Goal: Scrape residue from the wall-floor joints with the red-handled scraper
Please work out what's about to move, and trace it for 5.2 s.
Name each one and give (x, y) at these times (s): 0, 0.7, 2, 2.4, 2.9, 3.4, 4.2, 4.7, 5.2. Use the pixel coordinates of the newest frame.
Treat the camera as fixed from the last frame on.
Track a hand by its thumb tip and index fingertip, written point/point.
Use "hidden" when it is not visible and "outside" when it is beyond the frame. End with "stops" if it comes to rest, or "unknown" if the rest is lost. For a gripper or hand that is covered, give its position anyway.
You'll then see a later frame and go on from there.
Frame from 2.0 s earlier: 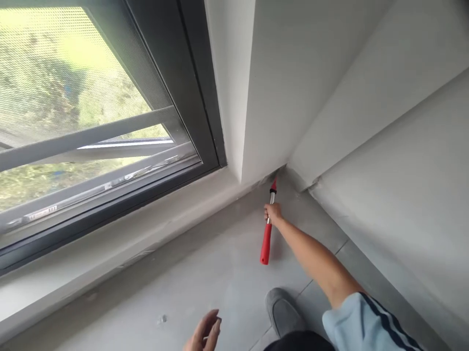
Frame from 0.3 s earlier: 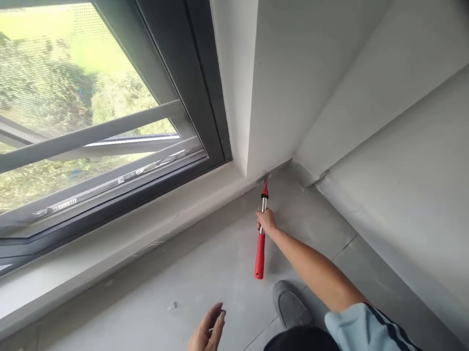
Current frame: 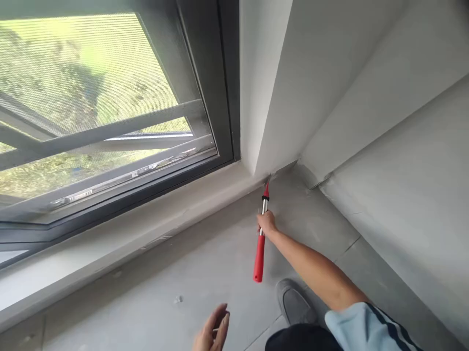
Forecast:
red-handled scraper: (262, 228) (269, 204) (242, 235) (245, 231) (255, 222) (260, 213) (264, 215) (274, 203) (283, 200)
left hand: (227, 312)/(227, 303) (223, 306)/(224, 300) (240, 258)/(243, 271) (241, 252)/(244, 265) (249, 246)/(249, 257) (255, 232)/(253, 243) (262, 237)/(261, 248) (270, 226)/(270, 233) (269, 266)/(267, 259)
right hand: (260, 211)/(261, 209) (262, 199)/(263, 200) (241, 211)/(242, 223) (245, 207)/(246, 217) (253, 202)/(252, 210) (261, 194)/(261, 199) (262, 196)/(264, 200) (276, 185)/(277, 188) (279, 186)/(281, 188)

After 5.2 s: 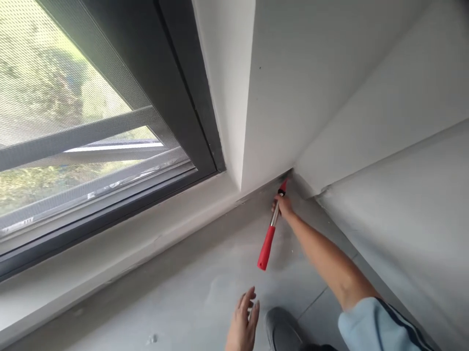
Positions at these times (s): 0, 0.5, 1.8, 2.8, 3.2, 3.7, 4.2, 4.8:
red-handled scraper: (274, 219) (288, 231) (280, 214) (300, 248) (296, 232) (287, 216) (295, 226) (320, 256)
left hand: (255, 304)/(254, 291) (247, 309)/(249, 303) (281, 258)/(275, 240) (292, 275)/(313, 285) (295, 252)/(305, 258) (288, 244)/(299, 251) (292, 249)/(306, 258) (319, 280)/(332, 292)
right hand: (270, 202)/(272, 205) (281, 207)/(284, 208) (282, 199)/(284, 203) (292, 217)/(298, 218) (290, 206)/(295, 205) (287, 201)/(291, 201) (290, 205)/(294, 204) (308, 224)/(312, 224)

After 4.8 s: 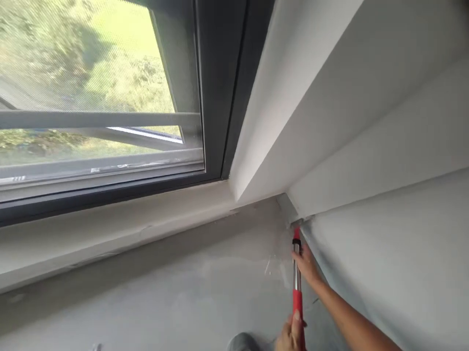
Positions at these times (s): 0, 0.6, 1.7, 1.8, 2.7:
red-handled scraper: (297, 278) (291, 266) (294, 276) (288, 258) (296, 277)
left hand: (293, 299)/(302, 316) (289, 300)/(300, 316) (288, 297)/(300, 316) (286, 292)/(297, 311) (293, 308)/(304, 326)

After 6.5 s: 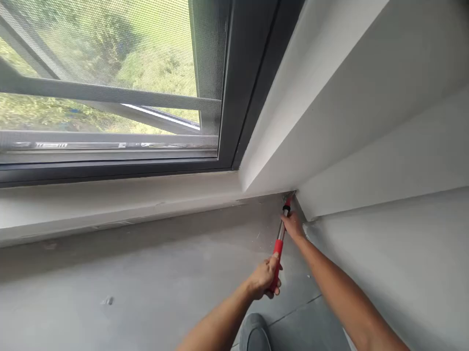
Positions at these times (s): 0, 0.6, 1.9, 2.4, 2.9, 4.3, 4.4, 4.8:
red-handled scraper: (281, 235) (287, 291) (279, 239) (274, 250) (263, 253) (262, 242) (257, 243) (235, 246)
left hand: (276, 251)/(282, 268) (282, 320)/(282, 340) (244, 301)/(243, 284) (242, 299)/(244, 289) (240, 301)/(242, 293) (221, 290)/(223, 287) (219, 291)/(221, 288) (211, 320)/(215, 304)
right hand: (282, 214)/(285, 215) (291, 258)/(297, 260) (279, 214)/(279, 219) (271, 220)/(272, 225) (263, 220)/(263, 224) (264, 220)/(264, 224) unknown

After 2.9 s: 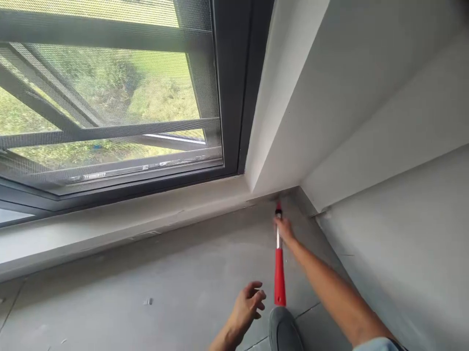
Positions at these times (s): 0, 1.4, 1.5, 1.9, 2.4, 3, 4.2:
red-handled scraper: (279, 248) (277, 237) (272, 238) (252, 244) (238, 252) (266, 236) (277, 225)
left hand: (262, 291)/(264, 285) (244, 283)/(246, 281) (242, 284)/(244, 282) (238, 311)/(240, 297) (194, 277)/(196, 275) (208, 274)/(208, 273) (218, 279)/(219, 279)

